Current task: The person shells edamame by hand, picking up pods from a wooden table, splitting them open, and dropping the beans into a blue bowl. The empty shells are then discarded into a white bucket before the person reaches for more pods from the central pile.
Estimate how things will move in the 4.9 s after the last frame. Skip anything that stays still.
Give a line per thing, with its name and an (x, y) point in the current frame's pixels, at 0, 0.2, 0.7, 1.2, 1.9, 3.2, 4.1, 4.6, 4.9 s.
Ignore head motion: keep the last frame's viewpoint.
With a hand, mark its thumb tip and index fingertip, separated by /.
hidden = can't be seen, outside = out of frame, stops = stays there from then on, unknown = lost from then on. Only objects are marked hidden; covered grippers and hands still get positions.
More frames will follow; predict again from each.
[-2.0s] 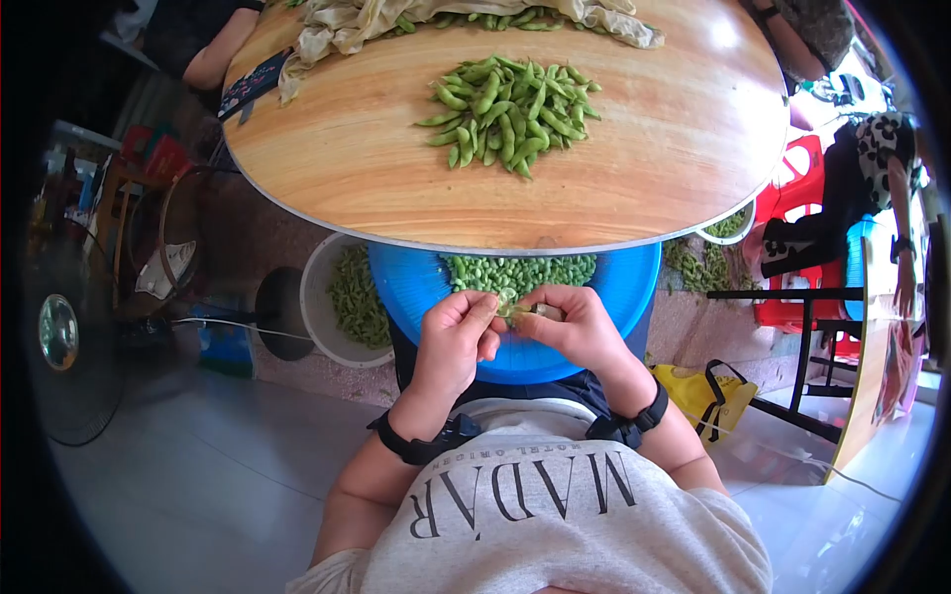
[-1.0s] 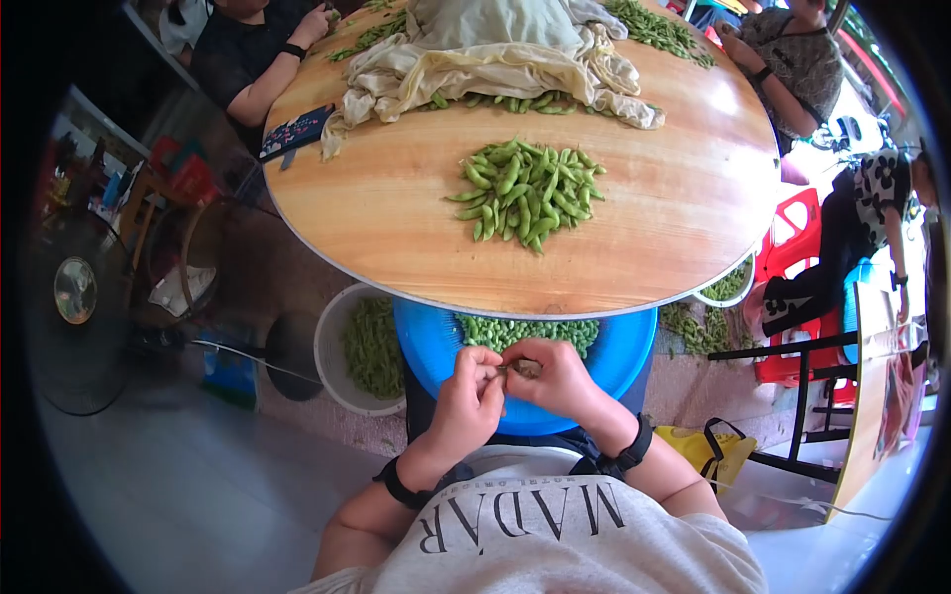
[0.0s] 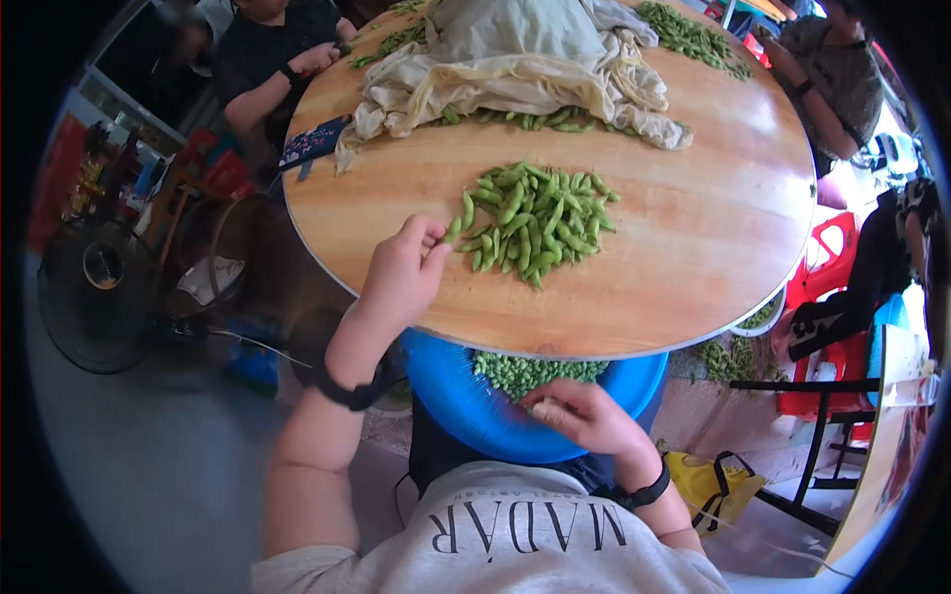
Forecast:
green edamame pod: (452, 230) (489, 331) (511, 388) (509, 380) (507, 382) hidden hidden hidden hidden
green edamame pod: (468, 209) (468, 209) (468, 209) (468, 209) (468, 209) (468, 209) (491, 395) stops
left hand: (444, 246)/(440, 233) (476, 349)/(479, 332) (503, 405)/(502, 390) (498, 389)/(502, 380) (492, 376)/(500, 385) (406, 266)/(423, 248) (493, 405)/(495, 393) (493, 413)/(486, 408) (494, 408)/(484, 407)
right hand: (537, 413)/(531, 405) (542, 363)/(520, 384) (526, 379)/(519, 405) (516, 380)/(514, 395) (520, 389)/(520, 393) (542, 391)/(553, 379) (502, 391)/(505, 400) (510, 390)/(501, 414) (503, 394)/(503, 412)

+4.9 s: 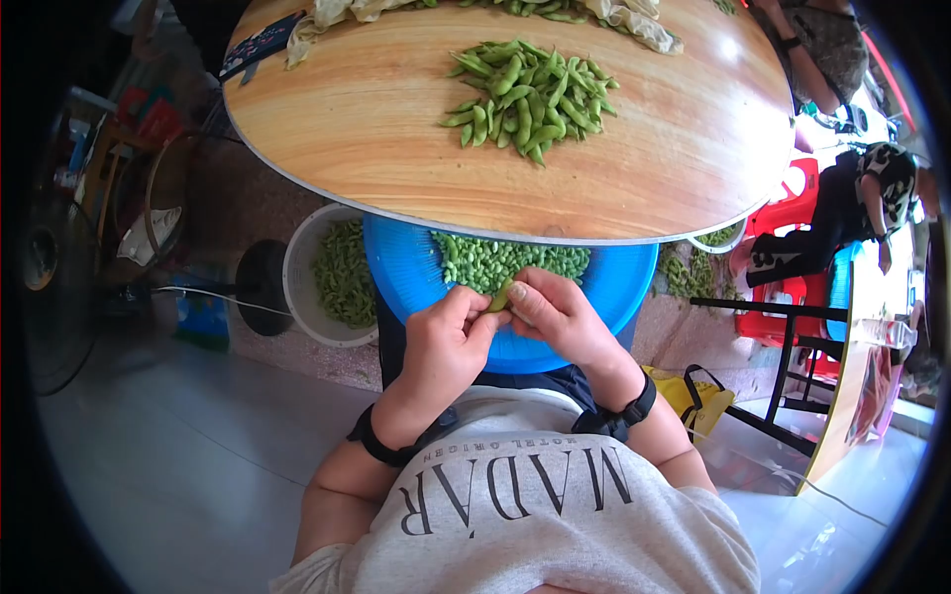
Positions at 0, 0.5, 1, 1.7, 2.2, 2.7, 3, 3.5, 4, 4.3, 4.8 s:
green edamame pod: (501, 297) (501, 298) (508, 313) (476, 293) (361, 281) hidden hidden hidden hidden hidden hidden
green edamame pod: hidden hidden hidden hidden hidden hidden hidden hidden (472, 105) (548, 207) (534, 267)
left hand: (498, 307)/(487, 307) (479, 292)/(483, 302) (499, 313)/(502, 327) (473, 301)/(480, 309) (355, 287)/(355, 277) (393, 286)/(393, 278) (435, 294)/(432, 289) (387, 186)/(377, 156) (471, 121)/(462, 111) (532, 213)/(532, 203) (525, 281)/(526, 264)
right hand: (512, 286)/(510, 311) (514, 299)/(512, 313) (507, 325)/(509, 317) (484, 306)/(490, 297) (470, 244)/(468, 224) (436, 263)/(442, 264) (440, 304)/(443, 293) (496, 341)/(498, 326) (575, 317)/(567, 311) (613, 229)/(572, 258) (556, 254)/(536, 286)

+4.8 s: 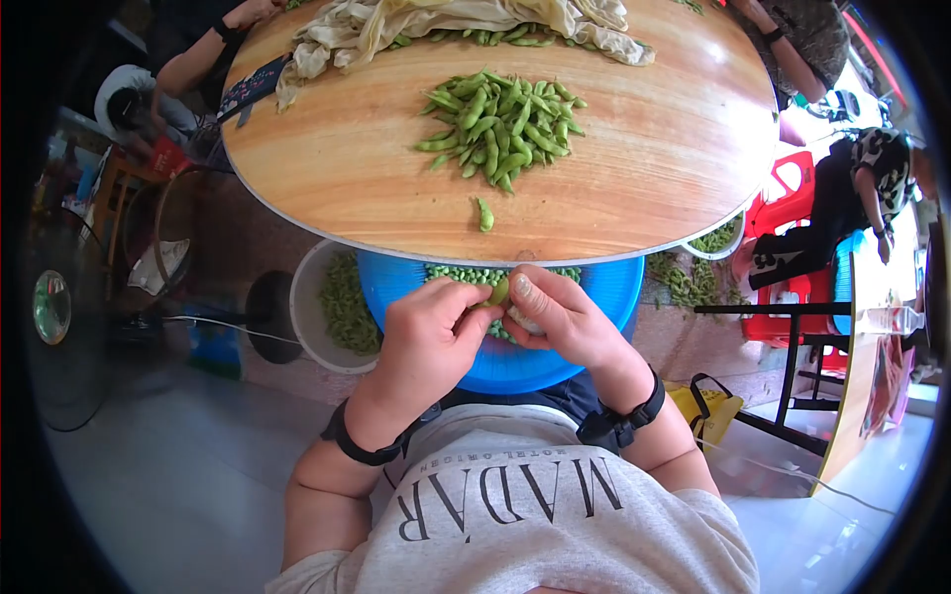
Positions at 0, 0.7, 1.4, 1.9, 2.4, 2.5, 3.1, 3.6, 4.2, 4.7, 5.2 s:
green edamame pod: (499, 293) (490, 315) (498, 328) (489, 317) (409, 310) hidden hidden hidden hidden hidden hidden
short green edamame pod: (484, 215) (484, 215) (484, 215) (484, 215) (484, 215) (484, 215) (487, 231) (508, 320) (491, 330) (492, 335) (503, 325)
left hand: (492, 306)/(491, 290) (482, 300)/(492, 304) (487, 330)/(483, 311) (482, 321)/(480, 304) (399, 305)/(403, 301) (369, 307)/(366, 298) (483, 233)/(486, 230) (500, 318)/(498, 318) (478, 326)/(474, 318) (490, 333)/(494, 329) (495, 306)/(503, 312)
right hand: (517, 278)/(504, 309) (495, 308)/(503, 318) (492, 341)/(502, 327) (496, 337)/(502, 317) (531, 309)/(541, 301) (526, 315)/(537, 308) (574, 303)/(561, 312) (526, 296)/(512, 338) (495, 312)/(497, 339) (496, 331)/(506, 343) (501, 309)/(514, 318)

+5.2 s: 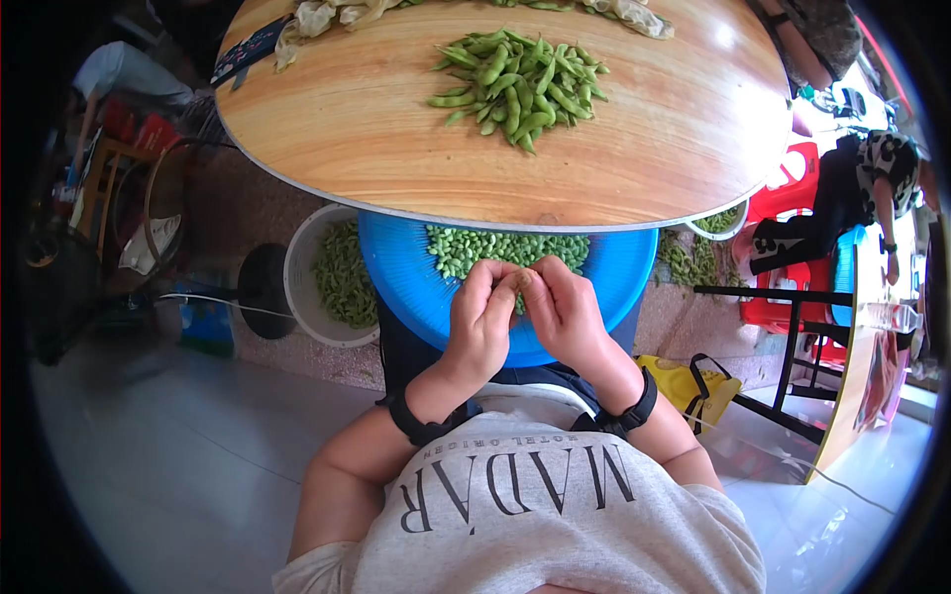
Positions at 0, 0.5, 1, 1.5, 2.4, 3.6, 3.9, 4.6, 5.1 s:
short green edamame pod: (520, 294) (523, 273) (516, 282) (520, 298) (524, 287) (517, 315) (514, 309) (513, 313) (294, 264)
left hand: (514, 273)/(522, 281) (511, 260)/(513, 266) (509, 288)/(508, 286) (514, 288)/(519, 295) (509, 282)/(517, 282) (513, 317)/(518, 324) (514, 312)/(521, 318) (520, 318)/(520, 328) (306, 287)/(276, 239)
right hand: (521, 276)/(533, 287) (523, 265)/(533, 279) (519, 277)/(524, 296) (523, 303)/(540, 307) (540, 285)/(536, 280) (533, 311)/(525, 306) (527, 317)/(525, 301) (529, 312)/(523, 298) (546, 292)/(543, 284)

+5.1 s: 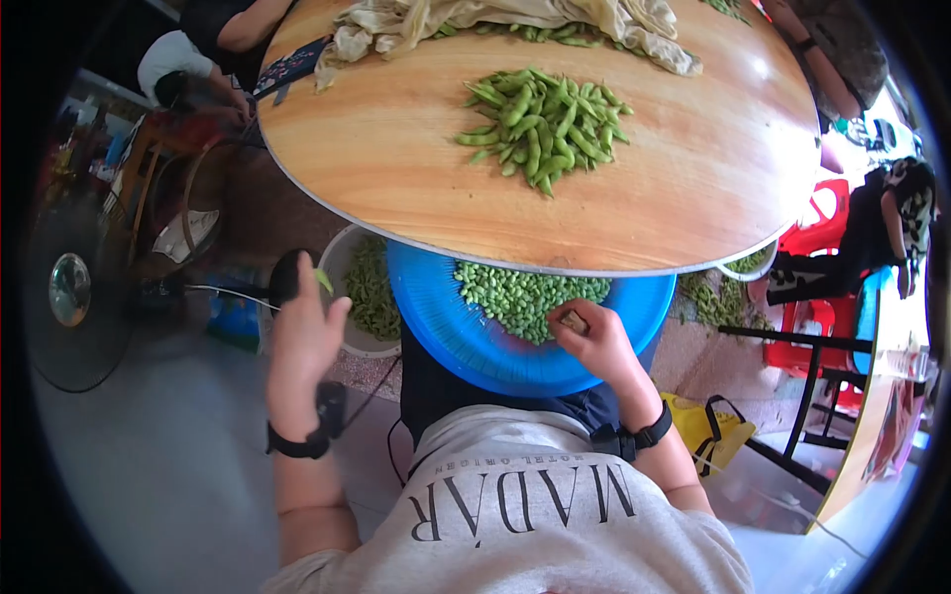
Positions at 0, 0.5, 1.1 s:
green edamame pod: (475, 138) (479, 139) (520, 303)
left hand: (331, 301)/(308, 254) (461, 151)/(468, 137) (505, 325)/(501, 310)
right hand: (557, 328)/(555, 320) (564, 333)/(563, 327) (549, 278)/(524, 319)

